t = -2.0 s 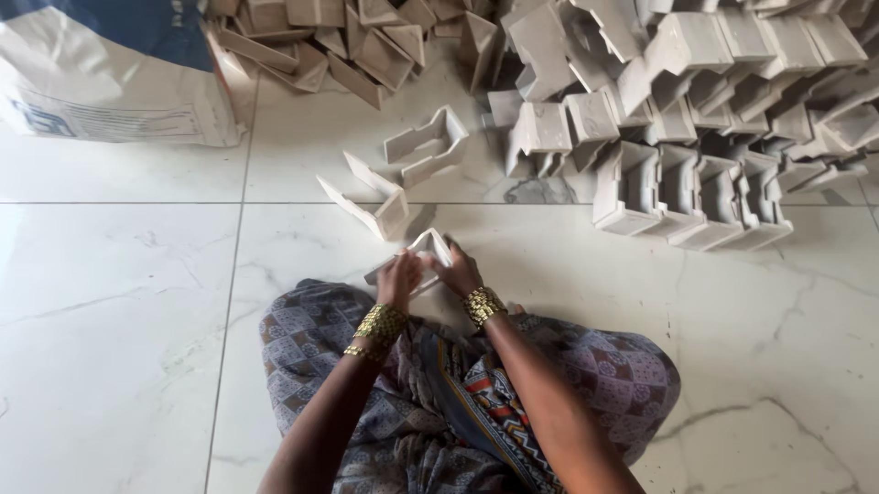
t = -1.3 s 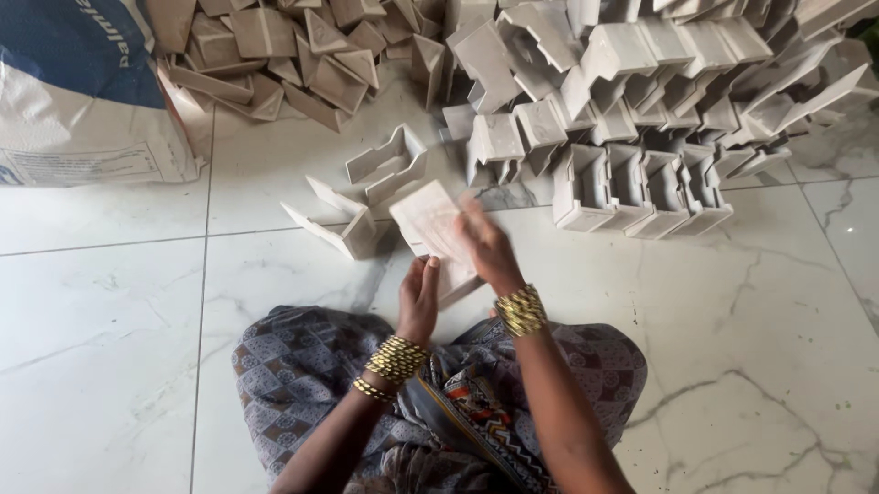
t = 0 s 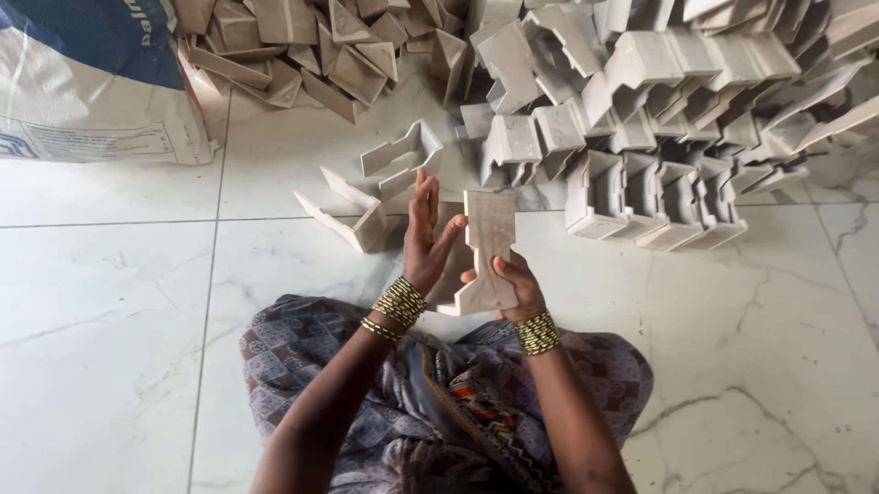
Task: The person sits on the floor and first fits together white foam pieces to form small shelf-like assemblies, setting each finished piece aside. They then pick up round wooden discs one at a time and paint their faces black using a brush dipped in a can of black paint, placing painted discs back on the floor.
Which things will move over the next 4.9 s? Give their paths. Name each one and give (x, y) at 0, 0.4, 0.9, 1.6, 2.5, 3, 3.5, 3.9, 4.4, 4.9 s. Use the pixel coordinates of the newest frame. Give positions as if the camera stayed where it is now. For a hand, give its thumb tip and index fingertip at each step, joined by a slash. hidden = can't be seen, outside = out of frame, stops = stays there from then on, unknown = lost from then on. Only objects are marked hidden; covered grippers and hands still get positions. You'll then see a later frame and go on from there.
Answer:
white U-shaped foam assembly: (481, 254) (421, 251) (486, 236) (492, 226) stops
white U-shaped foam assembly: (345, 213) (345, 213) (335, 204) (416, 247) (463, 242) (439, 270) (456, 268) (449, 262) (447, 237) (405, 242)
left hand: (462, 223)/(434, 180) (409, 241)/(411, 247) (388, 202)/(384, 190) (416, 250)/(408, 246) (420, 251)/(425, 259) (418, 262)/(418, 273) (410, 246)/(431, 255) (442, 261)/(412, 222) (448, 262)/(419, 196) (402, 223)/(384, 224)
right hand: (500, 260)/(476, 248) (448, 234)/(454, 220) (490, 216)/(500, 200) (419, 238)/(441, 193) (426, 286)/(434, 246) (462, 207)/(459, 190) (458, 269)/(446, 257) (445, 257)/(492, 212) (452, 231)/(468, 190) (405, 297)/(411, 282)

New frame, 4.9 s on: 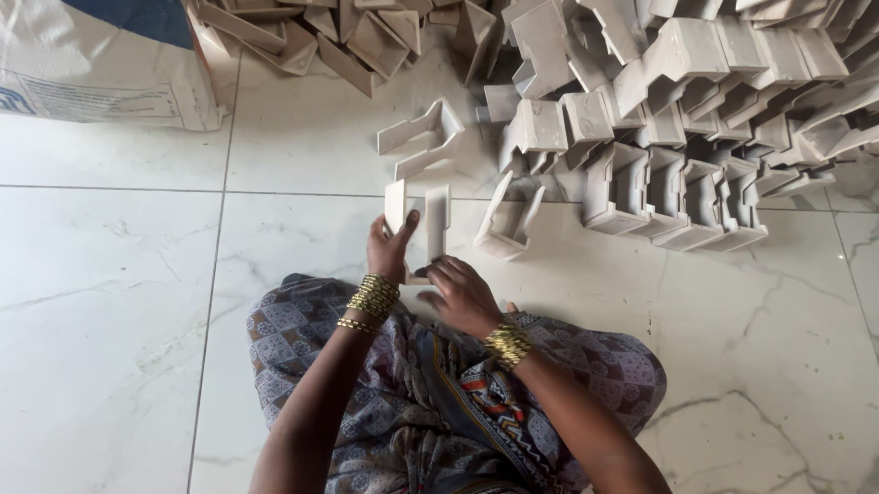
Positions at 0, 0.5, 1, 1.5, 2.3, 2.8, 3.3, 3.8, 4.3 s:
white U-shaped foam assembly: (419, 233) (403, 221) (432, 237) (448, 227) (424, 222) (450, 256) (417, 247) (331, 188) (330, 196)
white U-shaped foam assembly: (422, 137) (422, 137) (422, 137) (422, 137) (422, 137) (422, 137) (422, 137) (422, 137) (422, 165)
left hand: (421, 216)/(400, 214) (402, 225)/(398, 234) (435, 242)/(432, 253) (453, 249)/(452, 251) (383, 218)/(398, 216) (448, 257)/(418, 203) (407, 236)/(391, 225) (312, 163)/(299, 138) (439, 185)/(428, 174)
right hand: (422, 294)/(427, 279) (428, 260)/(429, 240) (439, 205)/(447, 168) (448, 246)/(464, 206) (454, 263)/(450, 251) (455, 252)/(458, 252) (423, 242)/(433, 232) (448, 228)/(452, 218) (466, 248)/(463, 239)

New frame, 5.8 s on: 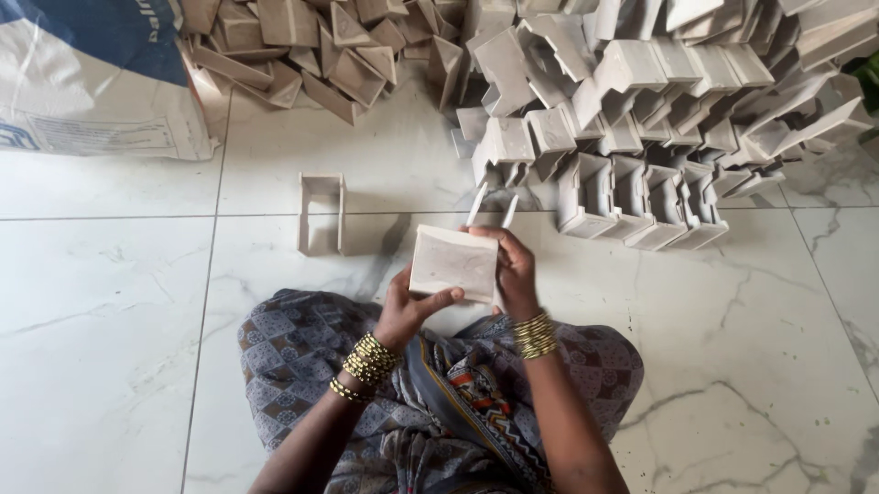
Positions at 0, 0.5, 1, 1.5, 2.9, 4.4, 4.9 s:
white U-shaped foam assembly: (492, 215) (492, 215) (492, 215) (492, 215) (483, 222) (460, 266) (440, 278)
white U-shaped foam assembly: (455, 265) (430, 253) (436, 235) (437, 227) (317, 192) (317, 205) (317, 205)
left hand: (459, 294)/(448, 259) (447, 284)/(438, 253) (453, 284)/(431, 281) (459, 294)/(463, 284) (340, 222)/(291, 221) (442, 263)/(429, 228) (456, 281)/(465, 251)
right hand: (480, 248)/(477, 233) (437, 268)/(433, 245) (482, 239)/(472, 223) (436, 251)/(437, 213) (444, 230)/(469, 193) (469, 240)/(495, 206) (457, 255)/(453, 221)

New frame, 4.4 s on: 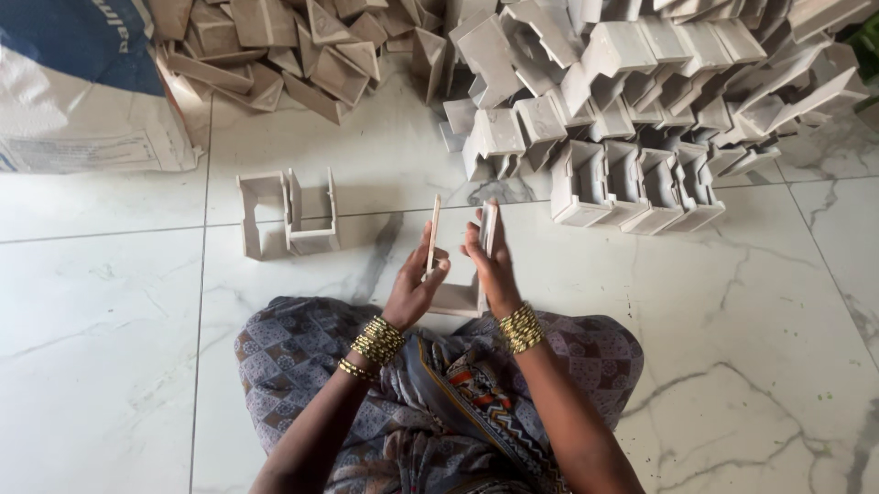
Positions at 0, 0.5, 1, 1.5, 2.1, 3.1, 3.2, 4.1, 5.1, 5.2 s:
white U-shaped foam assembly: (460, 263) (442, 275) (437, 269) (479, 222) (384, 186) (374, 193) (375, 196) (398, 221) stops
white U-shaped foam assembly: (312, 214) (312, 214) (312, 214) (312, 214) (304, 193) (329, 205) (332, 209) (358, 229) stops
left hand: (442, 264)/(427, 227) (457, 281)/(465, 250) (434, 264)/(455, 233) (411, 263)/(386, 242) (301, 216)/(254, 224) (342, 219)/(293, 222) (347, 224)/(305, 223) (363, 234)/(323, 211) (356, 227)/(330, 219) (355, 227)/(329, 220)
right hand: (468, 240)/(493, 202) (457, 255)/(450, 220) (462, 265)/(467, 248) (474, 245)/(489, 232) (364, 226)/(368, 201) (398, 216)/(402, 201) (398, 224)/(402, 206) (423, 244)/(428, 231) (415, 239)/(419, 236) (415, 239)/(419, 236)

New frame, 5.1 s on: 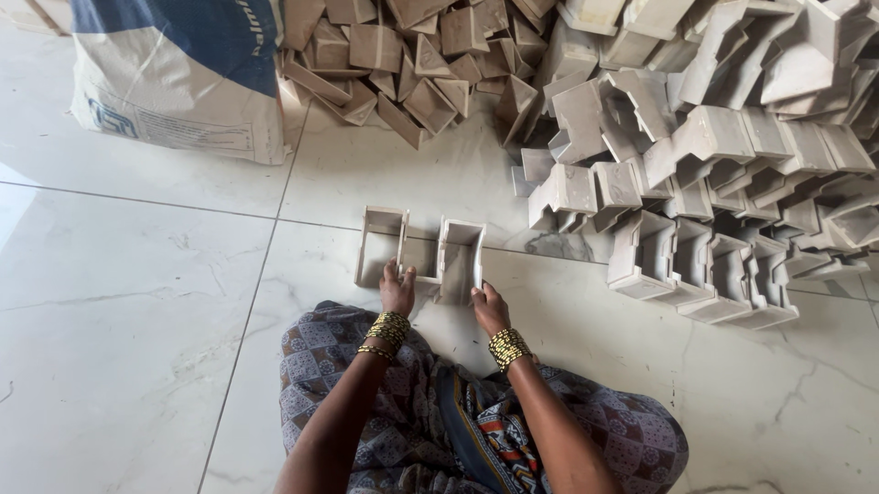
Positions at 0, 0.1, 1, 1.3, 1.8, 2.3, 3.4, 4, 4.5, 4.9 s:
white U-shaped foam assembly: (460, 258) (461, 258) (497, 271) (505, 266) (515, 255) (526, 247) (539, 276) (523, 291) (523, 325) (543, 304)
white U-shaped foam assembly: (420, 254) (421, 255) (458, 268) (466, 266) (478, 256) (483, 252) (506, 254) (556, 326) stops
left hand: (417, 257)/(392, 244) (417, 258)/(392, 244) (452, 275)/(437, 254) (463, 273)/(445, 254) (478, 260)/(458, 236) (451, 246)/(444, 228) (530, 302)/(517, 272) (502, 295)/(496, 272) (512, 300)/(518, 284) (513, 287)/(527, 287)
right hand: (470, 281)/(473, 278) (470, 281)/(473, 278) (508, 291)/(507, 288) (515, 288)/(520, 278) (479, 287)/(496, 262) (493, 279)/(499, 263) (528, 287)/(554, 270) (483, 371)/(507, 320) (575, 295)/(546, 294) (572, 298)/(597, 285)

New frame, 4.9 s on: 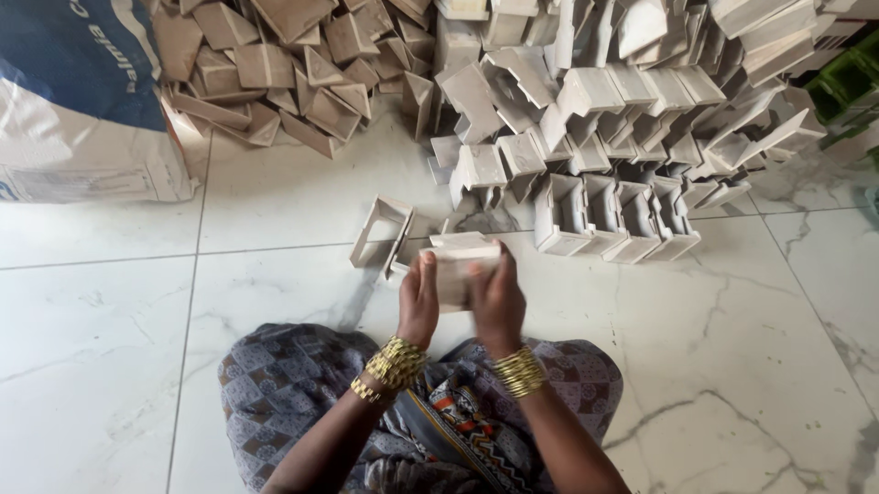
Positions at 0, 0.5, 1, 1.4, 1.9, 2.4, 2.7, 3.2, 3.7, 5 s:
white U-shaped foam assembly: (460, 269) (444, 264) (443, 253) (459, 263) (455, 258) (448, 257) (441, 257) (445, 280) (452, 289) (442, 266)
left hand: (425, 257)/(443, 257) (413, 255)/(437, 259) (469, 311)/(445, 312) (433, 275)/(431, 271) (451, 291)/(451, 280) (447, 291)/(446, 282) (452, 295)/(447, 285) (464, 305)/(465, 294) (455, 310)/(457, 297) (410, 260)/(422, 261)
right hand: (485, 257)/(508, 242) (432, 284)/(435, 239) (481, 256)/(482, 224) (469, 278)/(500, 238) (466, 254)/(485, 213) (451, 260)/(443, 223) (454, 237)/(464, 197) (459, 252)/(460, 216) (481, 225)/(485, 194) (467, 281)/(455, 282)

